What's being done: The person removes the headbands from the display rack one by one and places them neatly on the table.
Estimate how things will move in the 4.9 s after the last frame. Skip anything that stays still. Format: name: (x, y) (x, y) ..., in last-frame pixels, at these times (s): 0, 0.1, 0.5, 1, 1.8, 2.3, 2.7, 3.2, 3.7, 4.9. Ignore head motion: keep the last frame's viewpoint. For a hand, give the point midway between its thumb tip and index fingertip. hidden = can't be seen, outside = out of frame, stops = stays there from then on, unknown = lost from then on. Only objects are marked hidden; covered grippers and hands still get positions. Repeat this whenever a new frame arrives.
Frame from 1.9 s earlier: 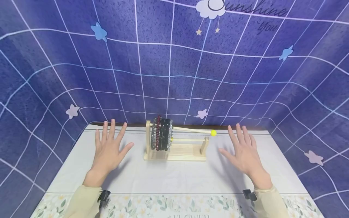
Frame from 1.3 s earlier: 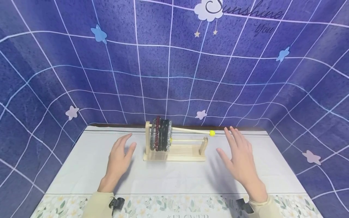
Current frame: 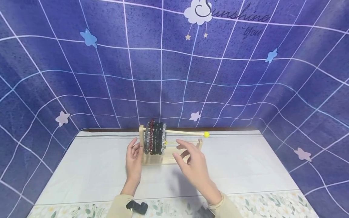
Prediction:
silver rhinestone headband: (164, 136) (164, 136) (164, 136) (164, 136) (164, 135) (166, 135) (169, 133) (174, 130) (178, 129) (188, 126)
right hand: (172, 146) (169, 146) (162, 144) (160, 143) (160, 143) (162, 142) (165, 140) (172, 137) (177, 136) (187, 132)

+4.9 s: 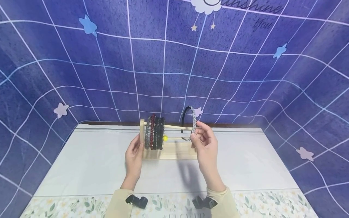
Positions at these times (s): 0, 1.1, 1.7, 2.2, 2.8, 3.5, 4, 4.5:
silver rhinestone headband: (190, 122) (210, 119) (220, 121) (224, 124) (225, 127) (218, 139) (214, 149) (214, 149)
right hand: (190, 129) (210, 124) (220, 124) (224, 127) (227, 133) (223, 139) (217, 148) (216, 150)

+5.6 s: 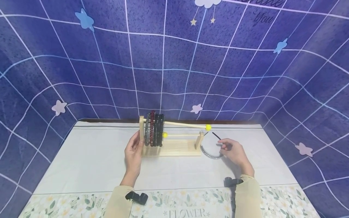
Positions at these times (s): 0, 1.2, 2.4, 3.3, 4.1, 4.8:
black toothed headband: (161, 130) (161, 130) (161, 130) (162, 130) (166, 129) (173, 126)
right hand: (216, 147) (215, 130) (164, 130) (158, 127) (162, 127) (171, 123)

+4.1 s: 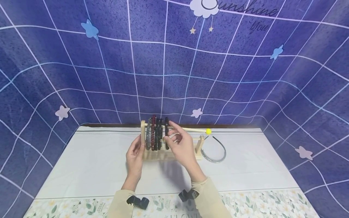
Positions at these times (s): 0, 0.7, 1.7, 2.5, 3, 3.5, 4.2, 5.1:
black toothed headband: (167, 133) (174, 129) (179, 127) (186, 125) (193, 123) (200, 123) (209, 122) (220, 124)
right hand: (163, 130) (172, 127) (179, 124) (187, 123) (195, 122) (203, 121) (212, 121) (224, 123)

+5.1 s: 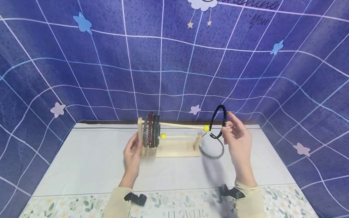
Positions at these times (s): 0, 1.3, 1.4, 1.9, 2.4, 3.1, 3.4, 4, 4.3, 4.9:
black toothed headband: (219, 122) (230, 133) (231, 133) (235, 137) (237, 139) (239, 140) (239, 140) (237, 145) stops
right hand: (222, 121) (233, 140) (234, 140) (239, 143) (240, 147) (241, 153) (243, 154) (242, 158) (241, 159) (239, 160)

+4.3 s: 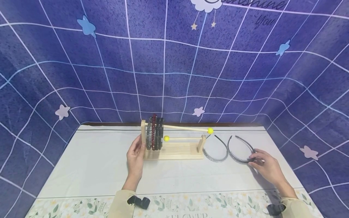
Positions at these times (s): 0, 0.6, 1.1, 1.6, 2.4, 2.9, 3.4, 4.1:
right hand: (246, 162) (244, 162) (244, 160) (245, 152) (235, 148) (219, 149) (206, 150) (188, 150)

